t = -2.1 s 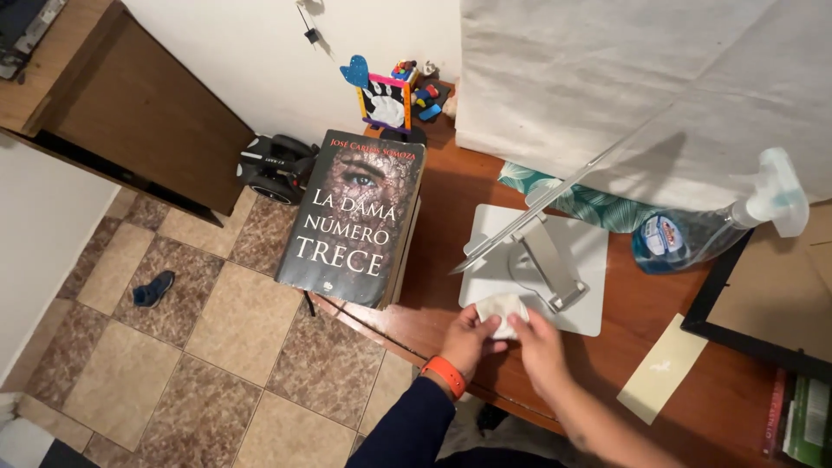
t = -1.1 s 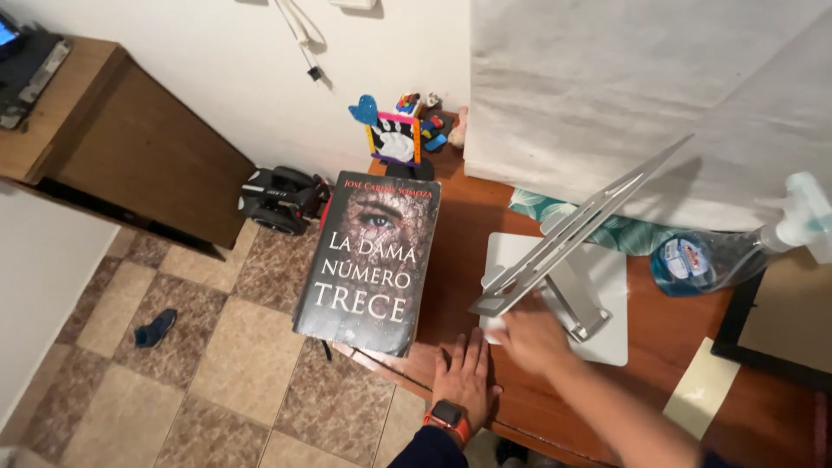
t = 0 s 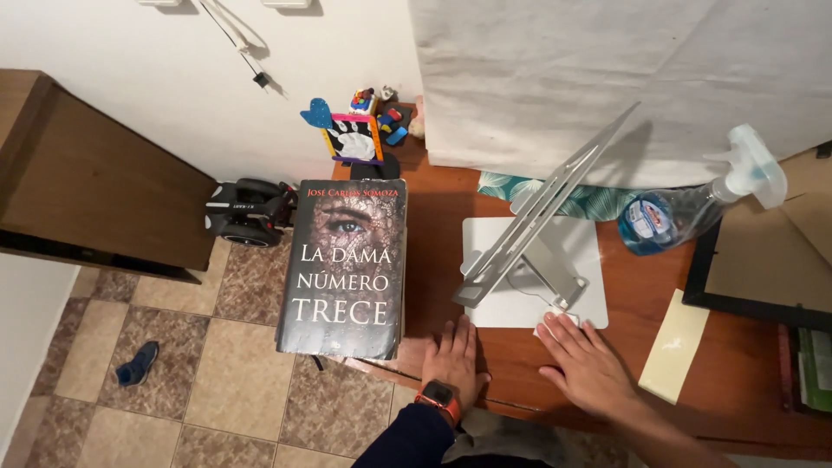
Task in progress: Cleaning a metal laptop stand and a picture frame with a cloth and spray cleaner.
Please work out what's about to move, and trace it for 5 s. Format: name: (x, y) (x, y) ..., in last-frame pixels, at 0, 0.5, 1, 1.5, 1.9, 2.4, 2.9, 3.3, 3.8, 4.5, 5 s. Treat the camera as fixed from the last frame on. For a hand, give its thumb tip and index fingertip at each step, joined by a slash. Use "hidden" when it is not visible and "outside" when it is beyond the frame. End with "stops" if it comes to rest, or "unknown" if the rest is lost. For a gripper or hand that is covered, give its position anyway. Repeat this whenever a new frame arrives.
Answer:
white cleaning cloth: (559, 320) (556, 319) (552, 317) (591, 303) (586, 286) (572, 243) (576, 245) (579, 245) (588, 289) (561, 231) hidden
right hand: (540, 369)/(538, 324) (467, 308)/(473, 277) (538, 367)/(536, 322) (594, 338)/(574, 314) (607, 308)/(581, 292) (585, 260)/(565, 248) (538, 240)/(525, 232) (595, 262)/(574, 245) (608, 304)/(594, 283) (571, 242)/(554, 232) (511, 252)/(512, 273)

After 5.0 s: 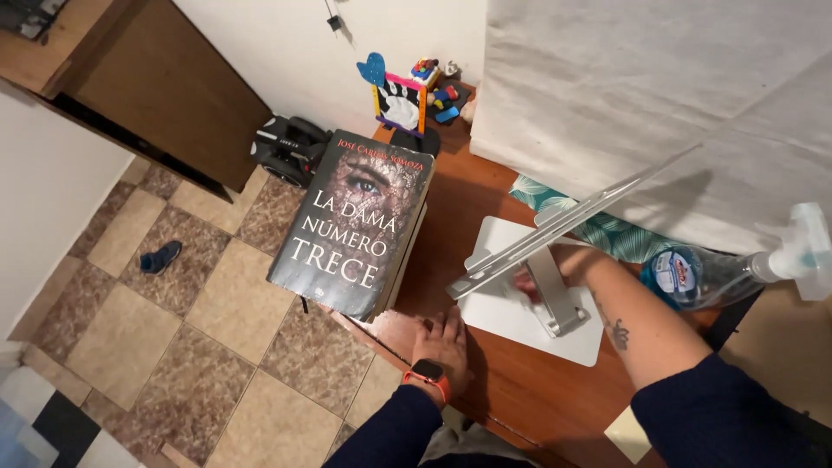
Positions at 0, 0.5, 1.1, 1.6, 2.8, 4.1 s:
white cleaning cloth: hidden hidden (573, 281) (546, 337) hidden (544, 339)
left hand: (474, 374)/(462, 320) (470, 377)/(461, 321) (544, 371)/(542, 309) (549, 359)/(566, 306) (541, 350)/(528, 289) (553, 389)/(538, 320)
right hand: (521, 261)/(516, 281) (550, 295)/(555, 291) (574, 269)/(568, 280) (550, 309)/(568, 287) (551, 333)/(576, 302) (568, 366)/(582, 331)

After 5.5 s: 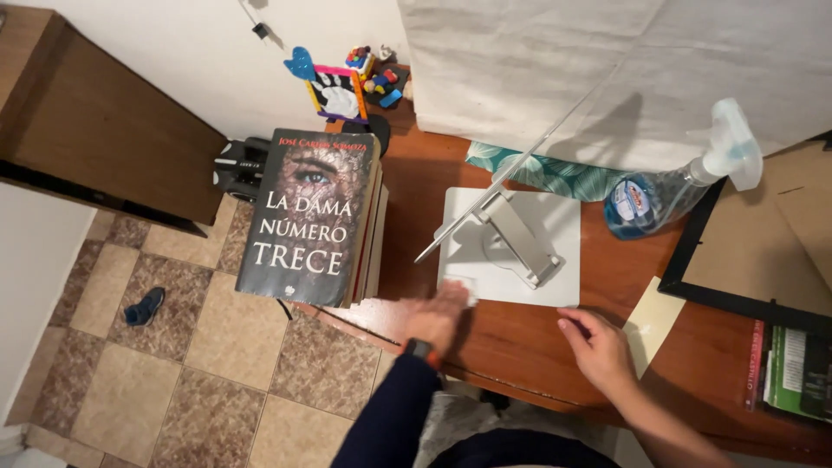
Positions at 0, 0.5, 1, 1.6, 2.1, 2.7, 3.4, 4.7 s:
white cleaning cloth: (460, 289) (583, 342) (578, 279) (549, 307) (564, 302) (556, 328) (575, 277) (573, 239)
left hand: (453, 310)/(470, 289) (569, 346)/(582, 331) (517, 337)/(518, 298) (478, 321)/(453, 280) (476, 319)/(449, 279) (477, 319)/(451, 278) (477, 320)/(451, 280) (471, 312)/(439, 277)
right hand: (563, 324)/(559, 311) (587, 317)/(591, 310) (579, 291)/(578, 275) (557, 308)/(545, 300) (568, 316)/(552, 302) (566, 327)/(557, 319) (578, 301)/(557, 281) (584, 254)/(567, 243)

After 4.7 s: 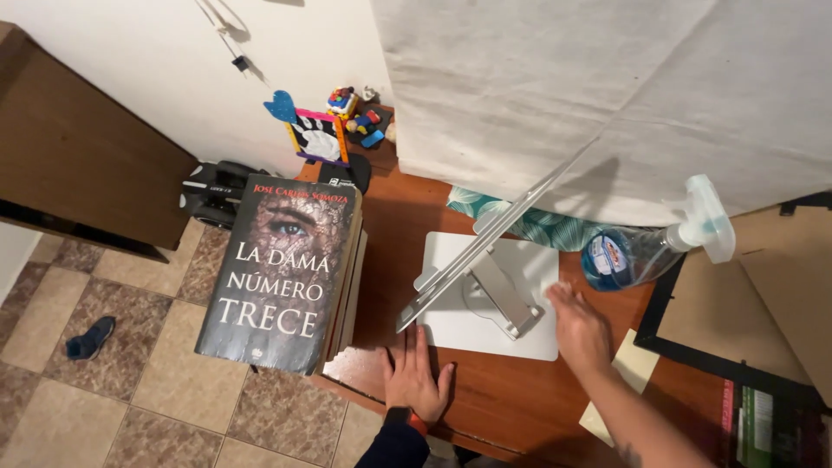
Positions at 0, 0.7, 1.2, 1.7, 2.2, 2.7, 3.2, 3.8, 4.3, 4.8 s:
white cleaning cloth: (554, 290) (549, 288) (494, 348) (447, 245) (440, 336) (563, 392) (592, 365) (558, 357) (533, 351) (529, 296)
silver metal laptop stand: (491, 270) (491, 270) (491, 270) (491, 270) (491, 270) (498, 270) (478, 295) (475, 318) stops
left hand: (451, 364)/(418, 325) (447, 359)/(418, 325) (429, 361)/(411, 321) (410, 377)/(405, 326) (414, 375)/(410, 327) (493, 285)/(496, 288) (473, 281)/(476, 282) (488, 306)/(480, 300) (486, 307)/(475, 303) (483, 308)/(474, 306)
right hand: (564, 306)/(547, 293) (563, 314)/(538, 291) (504, 379)/(476, 356) (440, 266)/(437, 243) (445, 366)/(429, 342) (579, 396)/(573, 377) (607, 368)/(596, 348) (484, 305)/(472, 276) (532, 373)/(508, 359) (542, 319)/(516, 300)

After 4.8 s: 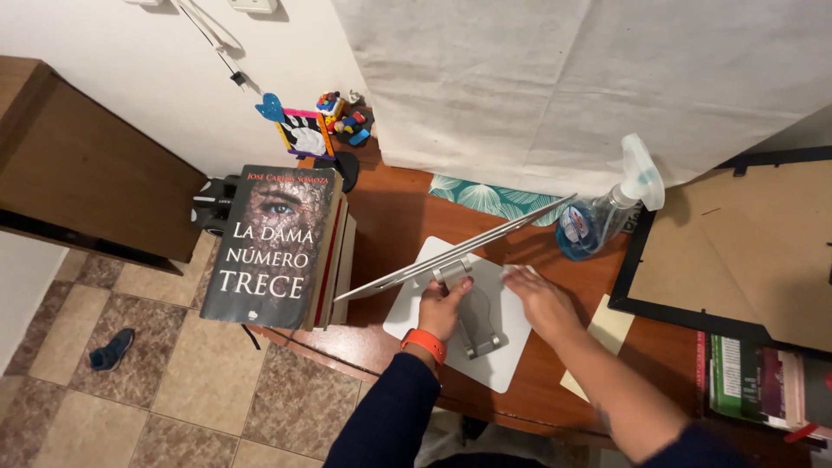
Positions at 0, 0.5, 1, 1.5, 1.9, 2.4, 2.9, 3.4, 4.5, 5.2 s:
white cleaning cloth: (515, 272) (530, 343) (540, 315) (531, 340) (523, 364) (512, 399) (590, 363) (607, 347) (565, 362) (541, 395)
silver metal laptop stand: (462, 286) (462, 284) (462, 287) (466, 282) (465, 291) (449, 310) (479, 305) (482, 302) stops
left hand: (468, 280)/(461, 282) (468, 278)/(461, 281) (354, 320)/(340, 306) (360, 293)/(366, 287) (367, 329)/(374, 314) (451, 458)/(450, 387) (406, 367)/(395, 322) (387, 317)/(391, 297) (387, 331)/(376, 285) (390, 325)/(386, 304)
right hand: (529, 293)/(503, 277) (533, 368)/(507, 345) (543, 325)/(532, 309) (469, 364)/(498, 356) (476, 366)/(507, 354) (477, 423)/(490, 403) (554, 376)/(568, 375) (569, 358)/(582, 358) (550, 358)/(554, 359) (524, 387)/(539, 378)

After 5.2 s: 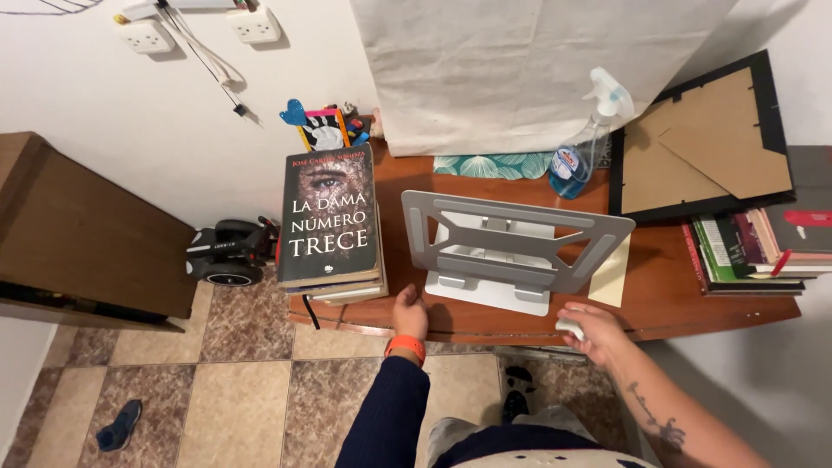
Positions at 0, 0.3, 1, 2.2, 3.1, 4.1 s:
white cleaning cloth: (571, 329) (560, 322) (541, 319) (545, 264) (559, 278) (559, 278)
silver metal laptop stand: (507, 250) (504, 256) (507, 259) (481, 225) (435, 202) (435, 202)
white-rimmed crate with green inside: (576, 348) (576, 348) (576, 348) (576, 348) (576, 348) (558, 347)
left hand: (422, 300)/(413, 284) (430, 300)/(419, 286) (407, 272)/(429, 279) (412, 255)/(429, 252) (508, 374)/(509, 371) (507, 345)/(498, 347)
right hand: (558, 311)/(567, 306) (550, 309)/(553, 303) (545, 303)/(527, 304) (559, 235)/(536, 244) (627, 378)/(627, 372) (609, 354)/(616, 355)

